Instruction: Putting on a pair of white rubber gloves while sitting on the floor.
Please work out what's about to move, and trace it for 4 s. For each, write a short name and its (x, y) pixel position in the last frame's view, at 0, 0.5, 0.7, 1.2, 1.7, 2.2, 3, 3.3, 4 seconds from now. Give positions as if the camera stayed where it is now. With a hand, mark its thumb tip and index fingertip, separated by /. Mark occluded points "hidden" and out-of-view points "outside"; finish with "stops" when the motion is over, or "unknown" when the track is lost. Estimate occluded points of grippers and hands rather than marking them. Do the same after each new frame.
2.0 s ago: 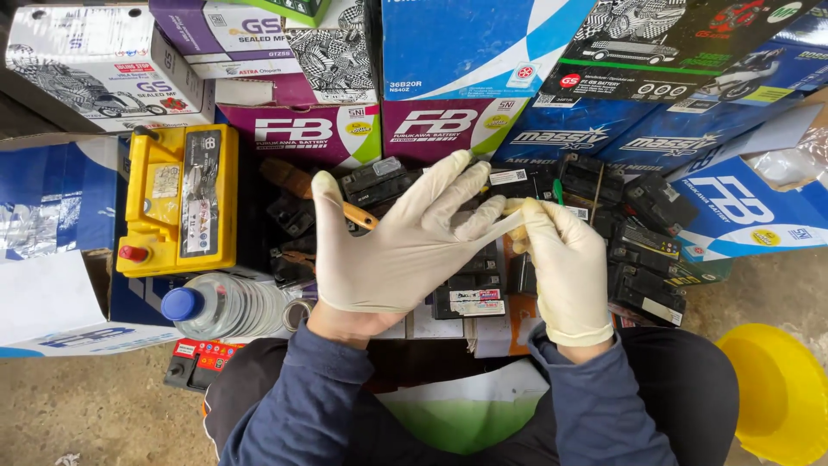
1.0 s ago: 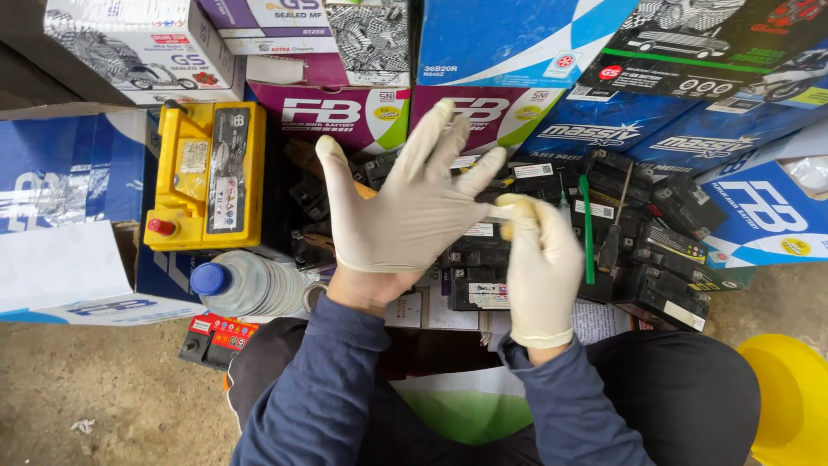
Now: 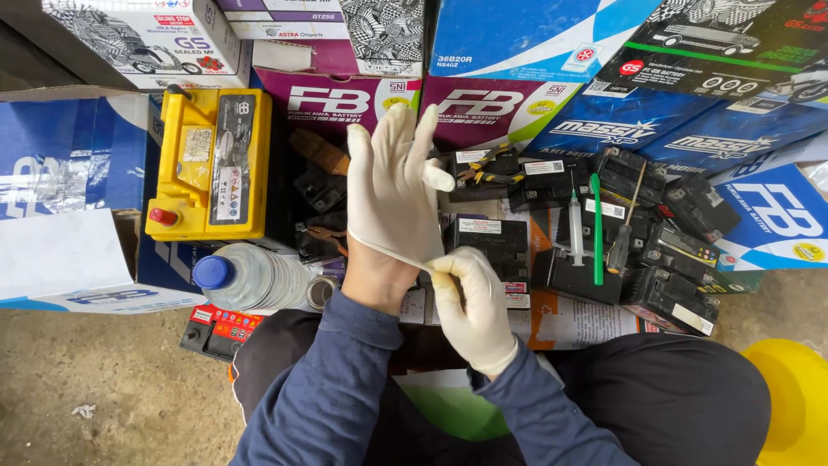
left hand: (349, 131)/(404, 98) (393, 137)/(447, 110) (404, 136)/(472, 113) (369, 137)/(473, 113) (462, 177)/(478, 135) (446, 136)/(424, 102) (482, 181)/(453, 111) (488, 209)/(486, 148) (501, 242)/(516, 187)
right hand: (441, 270)/(435, 268) (491, 217)/(506, 193) (498, 216)/(520, 167) (518, 202)/(504, 210) (437, 266)/(448, 231) (443, 274)/(442, 274) (455, 215)/(455, 199) (471, 234)/(467, 217) (482, 245)/(483, 243)

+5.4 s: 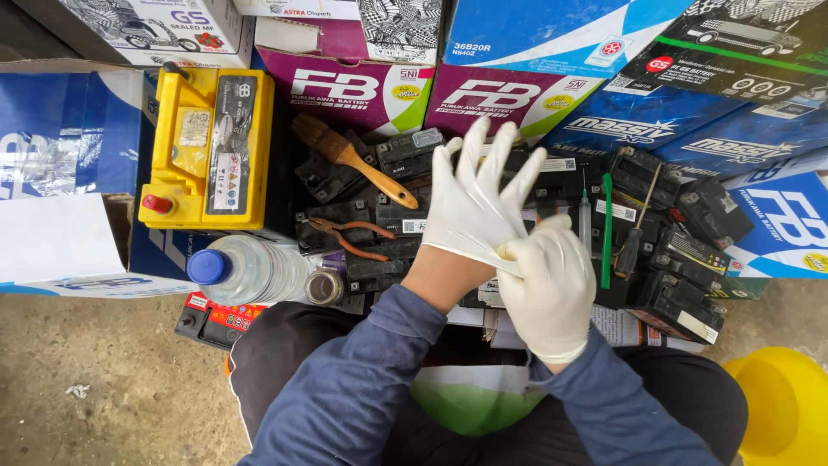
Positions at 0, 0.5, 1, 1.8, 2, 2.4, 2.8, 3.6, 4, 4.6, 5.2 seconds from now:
left hand: (537, 214)/(542, 155) (491, 157)/(457, 114) (423, 142)/(427, 80) (365, 124)/(466, 80) (360, 120)/(466, 79) (339, 125)/(443, 74) (356, 139)/(462, 82) (339, 128)/(461, 82) (326, 120)/(451, 80) (308, 134)/(393, 76) (316, 119)/(350, 76)
right hand: (515, 236)/(510, 250) (462, 265)/(460, 247) (457, 253)/(482, 205) (547, 153)/(523, 147) (534, 163)/(519, 152) (481, 210)/(482, 186) (522, 182)/(507, 181) (513, 185)/(507, 180) (514, 184)/(517, 173) (407, 276)/(421, 240) (400, 316)/(400, 328)

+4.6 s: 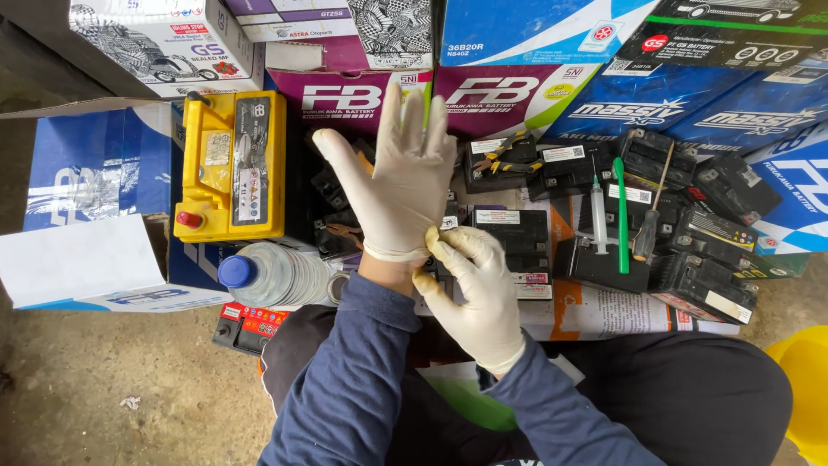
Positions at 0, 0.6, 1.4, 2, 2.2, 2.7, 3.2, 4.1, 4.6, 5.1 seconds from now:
left hand: (320, 142)/(396, 83) (326, 128)/(356, 86) (496, 146)/(417, 107) (516, 220)/(480, 142) (524, 220)/(496, 146) (535, 221)/(509, 163) (538, 187)/(481, 95) (378, 137)/(454, 78) (361, 136)/(448, 77) (323, 137)/(373, 91)
right hand: (422, 269)/(433, 234) (420, 309)/(419, 319) (451, 245)/(442, 224) (469, 277)/(449, 219) (470, 263)/(458, 227) (409, 296)/(382, 305) (487, 269)/(453, 245) (550, 157)/(535, 138) (512, 200)/(528, 163) (438, 270)/(434, 260)

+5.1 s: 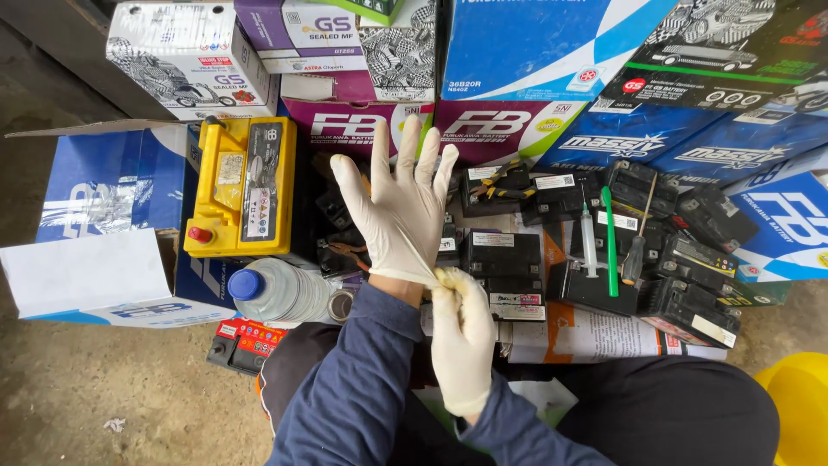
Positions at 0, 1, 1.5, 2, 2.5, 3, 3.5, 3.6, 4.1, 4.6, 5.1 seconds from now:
left hand: (338, 161)/(383, 120) (367, 159)/(438, 109) (369, 157)/(454, 109) (460, 185)/(474, 120) (497, 193)/(472, 122) (477, 171)/(446, 122) (466, 159)/(410, 147) (458, 157)/(399, 150) (369, 166)/(380, 115) (344, 164)/(354, 124) (315, 163)/(374, 119)
right hand: (440, 288)/(437, 279) (527, 216)/(536, 182) (532, 195)/(518, 180) (490, 212)/(506, 171) (511, 186)/(496, 172) (403, 299)/(412, 252) (403, 324)/(400, 312) (408, 328)/(406, 321) (440, 281)/(407, 270) (463, 253)/(458, 229) (419, 320)/(401, 286)

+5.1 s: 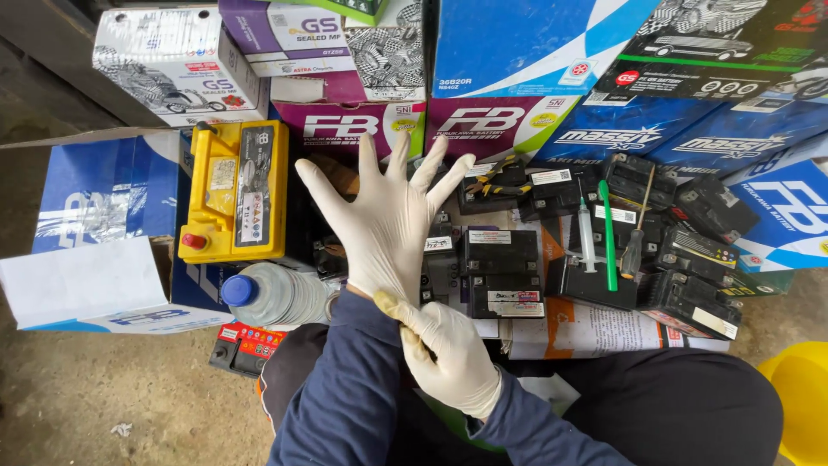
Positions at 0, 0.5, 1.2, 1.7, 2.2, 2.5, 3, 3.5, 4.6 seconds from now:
left hand: (299, 168)/(361, 121) (331, 166)/(431, 115) (374, 166)/(443, 115) (568, 335)/(570, 294) (532, 328)/(540, 316) (562, 357)/(559, 367) (548, 309)/(549, 314) (613, 353)/(628, 346) (551, 333)/(566, 298)
right hand: (411, 322)/(392, 289) (533, 214)/(532, 179) (525, 236)/(566, 177) (738, 211)/(663, 114) (668, 212)/(627, 161) (686, 203)/(610, 165) (593, 162)/(556, 146) (573, 163)/(538, 158) (714, 247)/(660, 168)

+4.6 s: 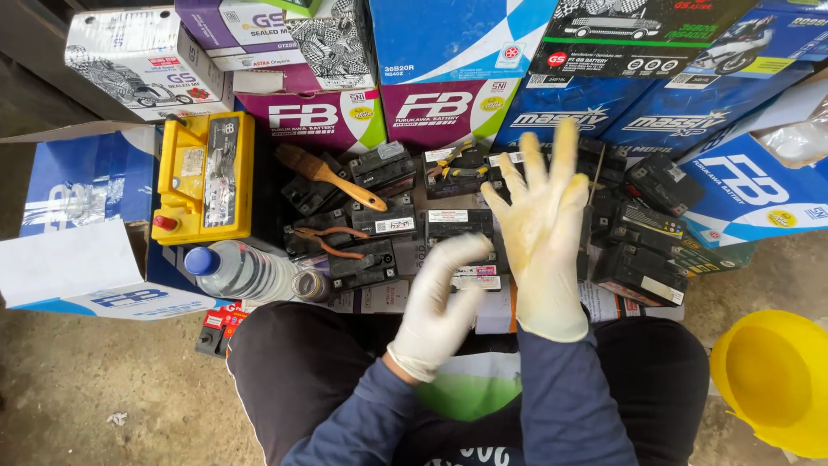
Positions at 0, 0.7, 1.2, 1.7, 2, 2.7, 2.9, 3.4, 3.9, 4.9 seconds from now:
yellow and black handled pliers: (455, 163) (455, 163) (455, 163) (444, 163) (449, 154) (332, 183) (334, 184) (330, 173) stops
left hand: (475, 283)/(484, 250) (445, 243)/(440, 177) (409, 188)/(397, 174) (339, 132)/(313, 105) (312, 120)/(291, 98) (289, 111)/(279, 96) (303, 112)/(293, 94) (391, 138)/(379, 111) (428, 169)/(426, 145) (472, 300)/(423, 253)
right hand: (583, 186)/(557, 128) (464, 235)/(474, 176) (482, 218)/(489, 197) (457, 180)/(452, 154) (458, 177)/(456, 165) (343, 213)/(341, 216) (338, 220)/(342, 219) (444, 242)/(446, 180) (440, 243)/(435, 198) (444, 244)/(437, 171)

